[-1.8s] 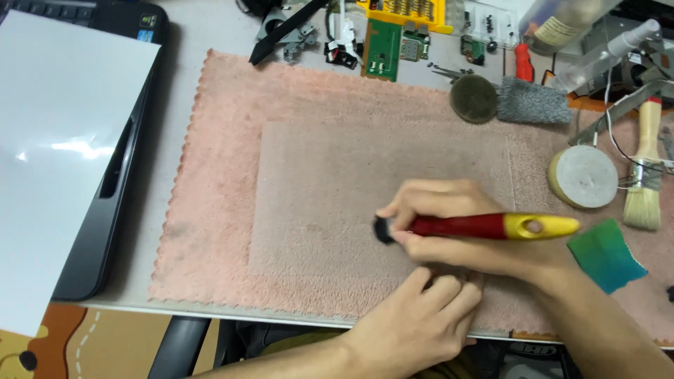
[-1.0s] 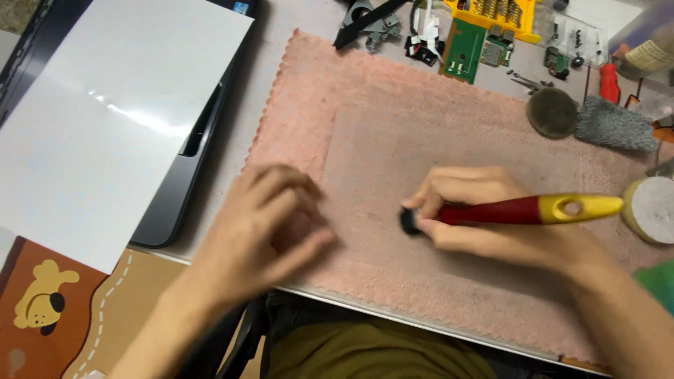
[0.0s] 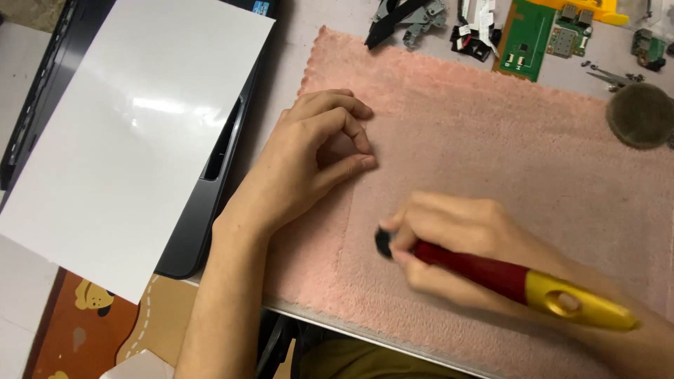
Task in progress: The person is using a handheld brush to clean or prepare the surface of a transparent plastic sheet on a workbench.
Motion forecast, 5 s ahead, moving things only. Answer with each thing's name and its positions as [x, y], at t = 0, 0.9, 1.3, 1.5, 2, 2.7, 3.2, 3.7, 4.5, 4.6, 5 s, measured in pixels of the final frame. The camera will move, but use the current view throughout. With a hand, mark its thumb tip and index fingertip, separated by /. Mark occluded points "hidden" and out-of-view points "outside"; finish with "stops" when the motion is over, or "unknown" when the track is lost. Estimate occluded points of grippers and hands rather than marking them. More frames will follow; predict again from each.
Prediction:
red and yellow handled brush with black bristles: [497, 277] [479, 262] [476, 284] [444, 312] [480, 294] [540, 310] [533, 321] [592, 350] outside outside outside
left hand: [377, 166]/[364, 159] [376, 169]/[355, 156] [379, 156]/[365, 147] [370, 186]/[368, 150] [355, 269]/[374, 217] [379, 286]/[346, 169] [385, 289]/[374, 188] [422, 298]/[391, 187] [420, 298]/[402, 206] [425, 296]/[422, 234] outside/[512, 359]
right hand: [405, 254]/[414, 258] [372, 260]/[379, 268] [368, 270]/[373, 278] [354, 286]/[357, 291] [391, 279]/[394, 284] [445, 293]/[442, 303] [452, 293]/[443, 295] [475, 316]/[472, 320] [534, 318]/[532, 326] [535, 307]/[533, 311] [559, 312]/[558, 318]

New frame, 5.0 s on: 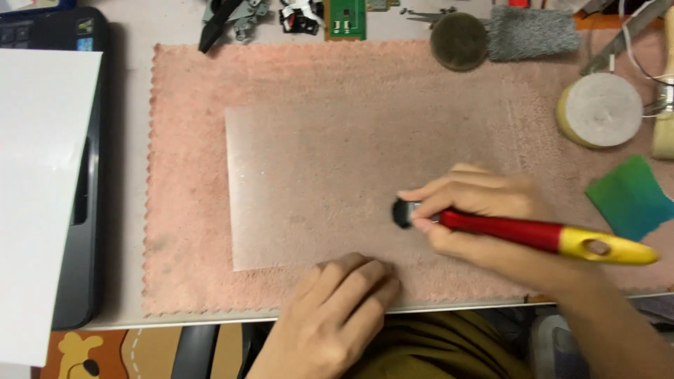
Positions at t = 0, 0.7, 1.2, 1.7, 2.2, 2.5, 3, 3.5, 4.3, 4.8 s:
red and yellow handled brush with black bristles: [523, 233] [577, 238] [586, 266] [662, 254] [654, 238] [671, 215] [291, 240] [385, 225] outside [290, 207]
left hand: [385, 303]/[393, 283] [458, 324]/[434, 262] [466, 314]/[436, 250] [458, 300]/[438, 250] [458, 303]/[437, 252] [436, 316]/[434, 267] [405, 315]/[423, 284] [397, 315]/[424, 279] [414, 320]/[428, 282] [394, 312]/[386, 284]
right hand: [418, 228]/[419, 234] [465, 223]/[469, 226] [475, 240]/[479, 246] [526, 240]/[523, 244] [528, 222]/[528, 225] [534, 212]/[528, 212] [231, 269]/[223, 267] [314, 252]/[307, 257] [545, 223]/[536, 218] [233, 241]/[239, 233]

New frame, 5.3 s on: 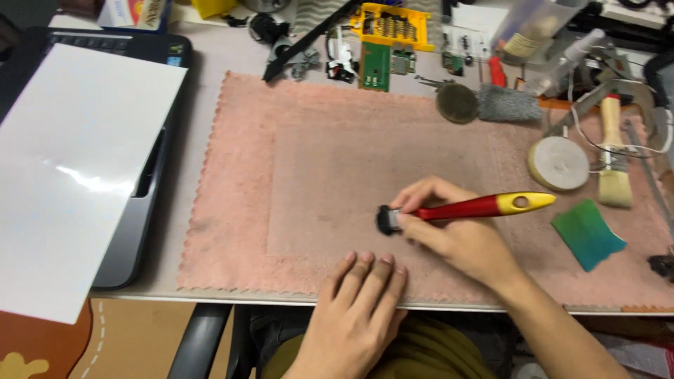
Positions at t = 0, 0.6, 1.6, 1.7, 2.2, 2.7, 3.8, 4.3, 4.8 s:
red and yellow handled brush with black bristles: [467, 210] [606, 222] [393, 179] [422, 182] [588, 204] [416, 150] [551, 173] [452, 156] [353, 150]
left hand: [408, 302]/[403, 269] [409, 303]/[406, 269] [402, 302]/[401, 269] [403, 301]/[402, 268] [407, 303]/[405, 267] [375, 279]/[353, 232] [310, 231]/[277, 214] [292, 235]/[277, 217] [286, 237]/[273, 219]
right hand: [399, 220]/[410, 215] [520, 220]/[529, 215] [344, 198]/[345, 188] [370, 199]/[373, 189] [524, 211]/[520, 196] [360, 174]/[358, 166] [493, 187]/[489, 180] [393, 167]/[400, 151] [313, 169]/[314, 155]

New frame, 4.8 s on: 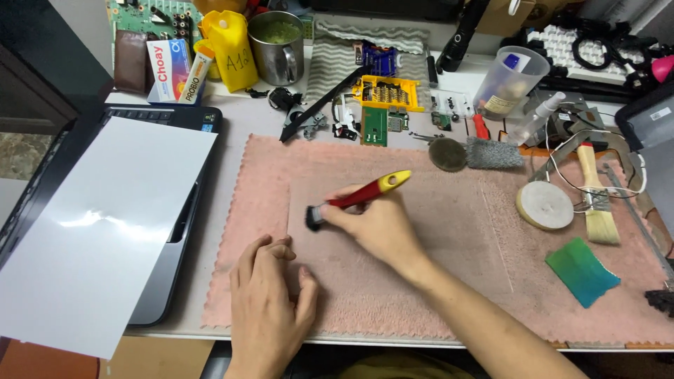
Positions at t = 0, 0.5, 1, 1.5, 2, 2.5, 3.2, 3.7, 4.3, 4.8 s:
red and yellow handled brush with black bristles: [359, 196] [522, 204] [442, 177] [356, 175] [532, 184] [453, 162] [436, 166] [542, 169] [337, 154] [479, 159]
left hand: [301, 274]/[290, 258] [300, 270]/[290, 256] [272, 191]/[269, 171] [268, 182]/[271, 154] [274, 181]/[280, 158] [262, 179]/[273, 151] [280, 182]/[284, 149] [287, 183]/[294, 150] [264, 172]/[265, 134] [269, 173]/[270, 143]
right hand: [325, 213]/[325, 201] [474, 208]/[475, 200] [399, 195]/[403, 180] [321, 200]/[328, 187] [480, 196]/[482, 188] [402, 176]/[409, 163] [397, 180]/[401, 172] [495, 183]/[499, 174] [305, 168]/[310, 161] [435, 171]/[436, 165]

